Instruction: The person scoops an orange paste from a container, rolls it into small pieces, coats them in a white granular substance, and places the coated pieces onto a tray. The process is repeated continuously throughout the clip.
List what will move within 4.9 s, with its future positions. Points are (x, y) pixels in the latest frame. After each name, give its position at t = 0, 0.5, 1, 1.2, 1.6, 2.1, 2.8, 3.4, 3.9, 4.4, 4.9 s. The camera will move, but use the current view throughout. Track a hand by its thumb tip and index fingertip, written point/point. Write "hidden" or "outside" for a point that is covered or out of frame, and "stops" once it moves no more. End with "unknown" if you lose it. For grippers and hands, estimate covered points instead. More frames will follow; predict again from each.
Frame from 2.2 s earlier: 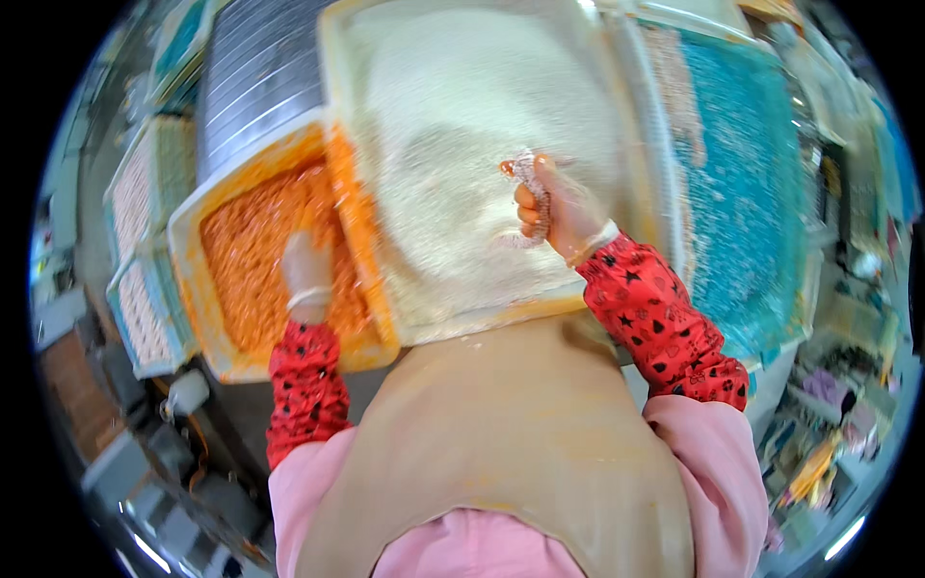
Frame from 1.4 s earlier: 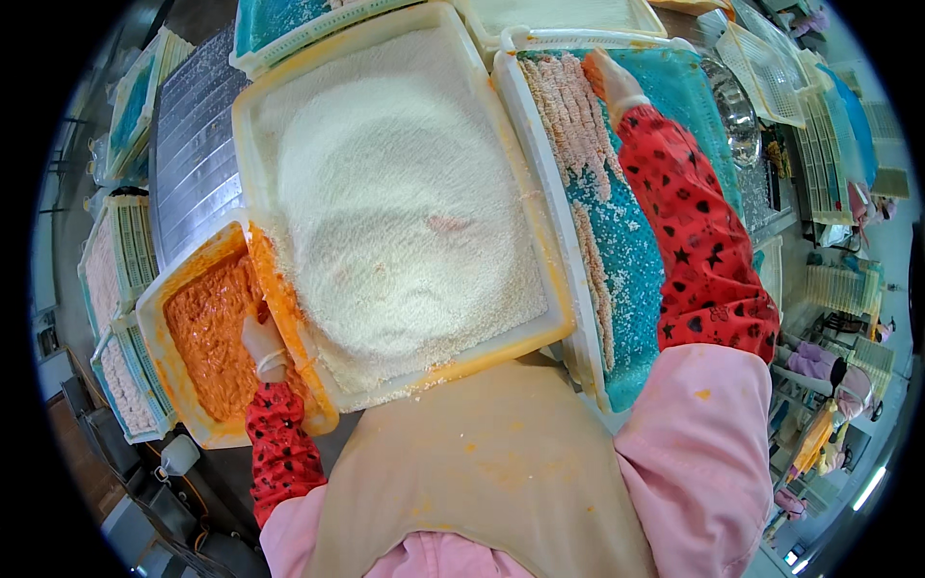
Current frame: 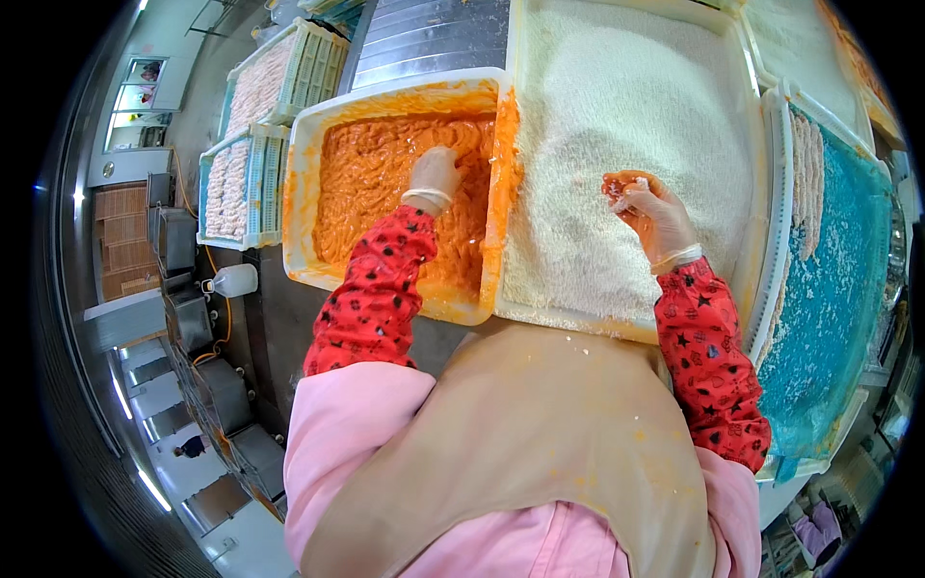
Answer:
orange paste strip: (460, 150) (423, 154) (586, 211) (587, 214) (576, 220) (648, 238) (778, 290) hidden hidden hidden hidden
orange paste strip: hidden hidden hidden hidden hidden hidden hidden (563, 116) (578, 203) (748, 241) (833, 201)
left hand: (456, 162)/(452, 148) (428, 160)/(431, 156) (583, 218)/(589, 212) (585, 218)/(584, 213) (541, 195)/(544, 181) (436, 175)/(436, 167) (423, 182)/(422, 175) (540, 175)/(550, 162) (487, 166)/(496, 152) (443, 184)/(430, 175) (452, 181)/(449, 175)
right hand: (633, 192)/(626, 178) (621, 214)/(609, 195) (635, 227)/(623, 206) (640, 216)/(632, 200) (588, 242)/(590, 210) (673, 206)/(639, 207) (803, 287)/(796, 272) (773, 260)/(772, 238) (593, 244)/(606, 217) (760, 217)/(728, 206) (848, 164)/(834, 170)

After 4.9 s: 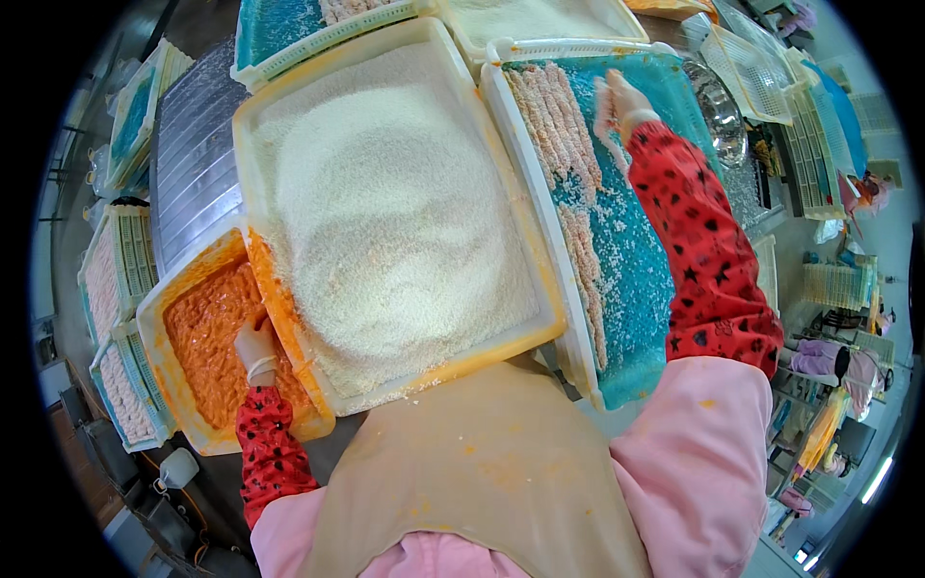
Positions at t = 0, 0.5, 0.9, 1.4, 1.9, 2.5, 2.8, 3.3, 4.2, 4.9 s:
orange paste strip: hidden hidden (236, 291) (242, 307) (243, 301) (247, 303) (245, 307) (242, 313) (345, 271) (681, 162)
left hand: (266, 318)/(263, 313) (255, 323)/(253, 322) (238, 299)/(240, 292) (217, 317)/(211, 311) (216, 309)/(208, 306) (227, 310)/(226, 306) (221, 318)/(218, 315) (220, 311)/(220, 303) (245, 305)/(241, 290) (238, 336)/(235, 331)
right hand: (613, 71)/(603, 87) (630, 149)/(619, 143) (572, 263)/(557, 248) (511, 277)/(498, 269) (506, 285)/(493, 278) (495, 293)/(487, 285) (496, 297)/(487, 290) (470, 300)/(457, 293) (361, 305)/(370, 271) (681, 133)/(664, 140)

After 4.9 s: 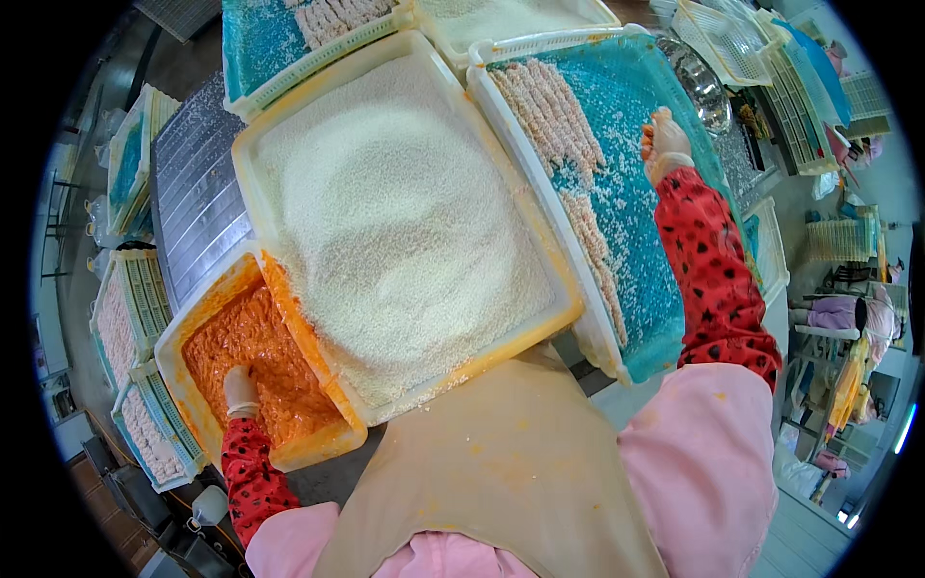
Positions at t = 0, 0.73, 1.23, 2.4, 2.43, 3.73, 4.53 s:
orange paste strip: hidden hidden (377, 307) (632, 223) (617, 236) hidden hidden
left hand: (253, 374)/(249, 369) (216, 366)/(216, 363) (343, 313)/(345, 305) (285, 349)/(284, 342) (285, 347)/(284, 341) (318, 411)/(315, 398) (326, 371)/(325, 355)
right hand: (650, 102)/(634, 112) (626, 146)/(615, 141) (489, 238)/(482, 231) (647, 205)/(638, 204) (633, 209)/(628, 205) (505, 312)/(506, 289) (537, 287)/(526, 277)

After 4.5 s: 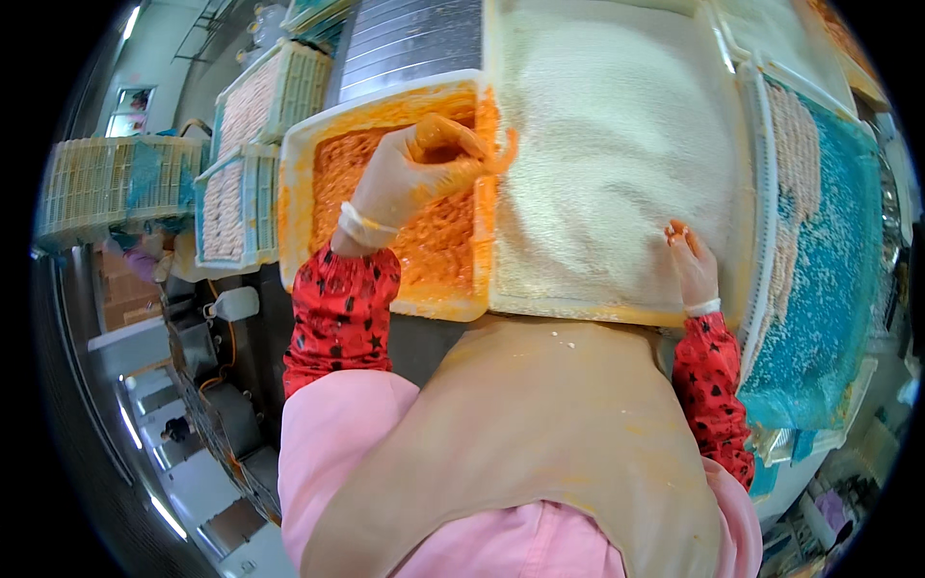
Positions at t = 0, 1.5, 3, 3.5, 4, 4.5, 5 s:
orange paste strip: (503, 156) (762, 352) hidden (761, 350) hidden hidden hidden
orange paste strip: hidden hidden (555, 176) (823, 370) (761, 360) hidden hidden
short orange paste piece: hidden hidden hidden hidden hidden (467, 136) (522, 149)
left hand: (478, 167)/(484, 156) (399, 183)/(396, 177) (445, 176)/(444, 161) (424, 177)/(421, 167) (418, 185)/(411, 181) (469, 143)/(477, 140) (429, 186)/(423, 175)
right hand: (678, 236)/(671, 225) (782, 349)/(773, 335) (539, 182)/(557, 174) (828, 361)/(819, 346) (780, 366)/(772, 355) (758, 292)/(753, 273) (660, 244)/(657, 228)

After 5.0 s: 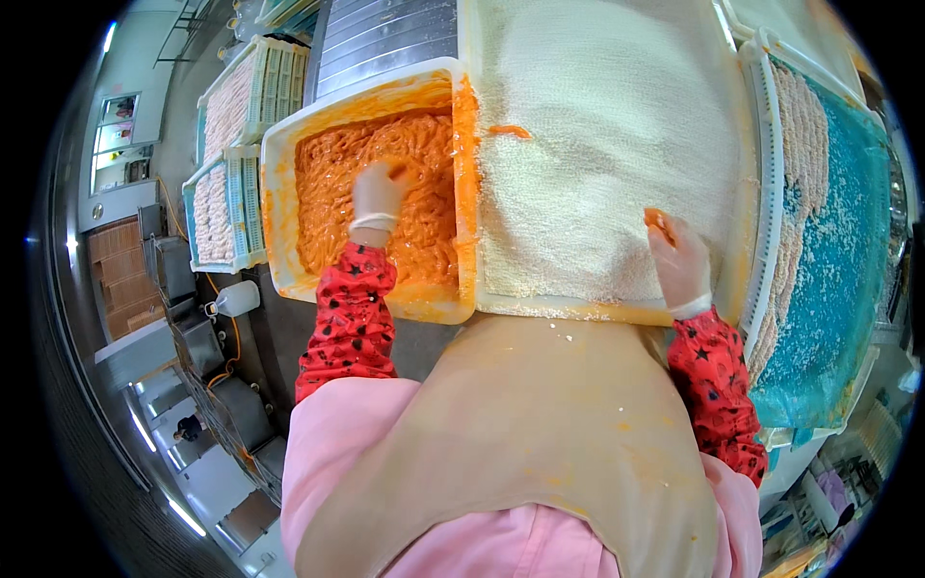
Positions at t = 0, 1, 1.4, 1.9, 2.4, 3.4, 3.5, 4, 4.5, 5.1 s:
short orange paste piece: (509, 131) (509, 131) (585, 178) (584, 173) (877, 207) hidden hidden hidden hidden hidden
orange paste strip: hidden (424, 147) (584, 152) (584, 163) (878, 206) hidden hidden hidden hidden hidden
orange paste strip: hidden hidden hidden hidden hidden hidden (371, 158) (581, 199) (561, 185) (858, 305)
left hand: (413, 174)/(407, 163) (409, 145)/(429, 134) (561, 178)/(557, 152) (447, 163)/(448, 142) (413, 190)/(405, 174) (375, 176)/(371, 173) (370, 155)/(369, 151) (549, 177)/(550, 168) (482, 162)/(484, 149) (432, 139)/(430, 123)
right hand: (654, 231)/(652, 213) (655, 204)/(657, 194) (595, 178)/(596, 166) (594, 142)/(578, 151) (884, 192)/(871, 188) (829, 198)/(826, 183) (821, 214)/(817, 194) (669, 191)/(665, 186) (566, 213)/(581, 193) (860, 292)/(853, 279)

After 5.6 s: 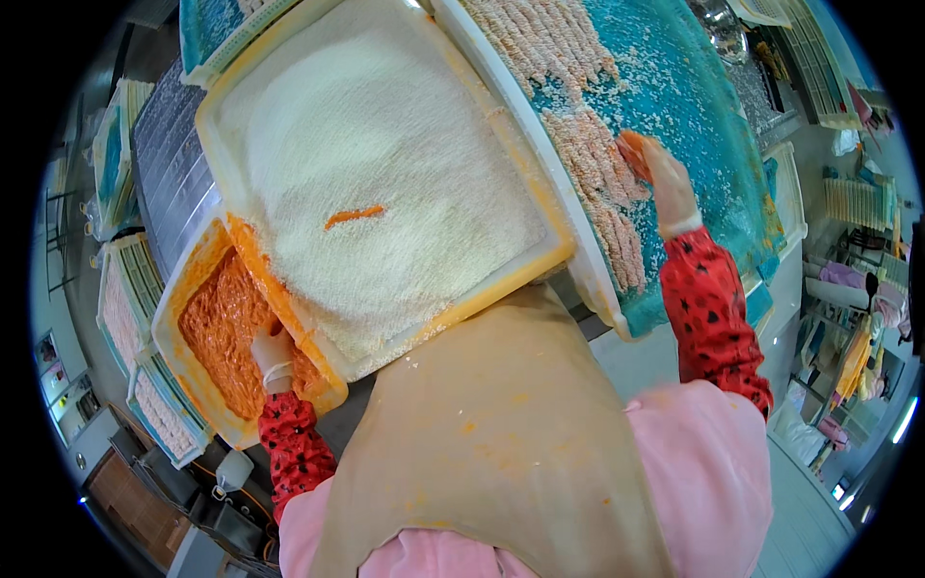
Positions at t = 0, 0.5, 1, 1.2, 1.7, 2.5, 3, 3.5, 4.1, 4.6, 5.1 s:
short orange paste piece: (354, 215) (354, 215) (354, 215) (347, 214) (322, 224) (627, 120) (627, 158) hidden hidden hidden hidden
orange paste strip: hidden (214, 302) (323, 217) (330, 215) (318, 224) (625, 108) (620, 143) hidden hidden hidden hidden
orange paste strip: hidden hidden hidden hidden hidden hidden hidden hidden (353, 233) (373, 222) (699, 51)
left hand: (286, 321)/(279, 317) (222, 301)/(222, 296) (318, 226)/(313, 216) (322, 228)/(316, 215) (269, 289)/(257, 271) (229, 331)/(223, 328) (223, 334)/(219, 336) (185, 335)/(187, 323) (301, 255)/(295, 246) (256, 287)/(249, 277) (249, 317)/(235, 311)
right hand: (651, 144)/(627, 137) (569, 217)/(550, 196) (454, 204)/(447, 190) (361, 193)/(363, 179) (328, 236)/(333, 210) (642, 119)/(634, 112) (652, 175)/(648, 163) (645, 164)/(637, 147) (383, 237)/(381, 216) (358, 194)/(353, 219) (706, 24)/(690, 29)

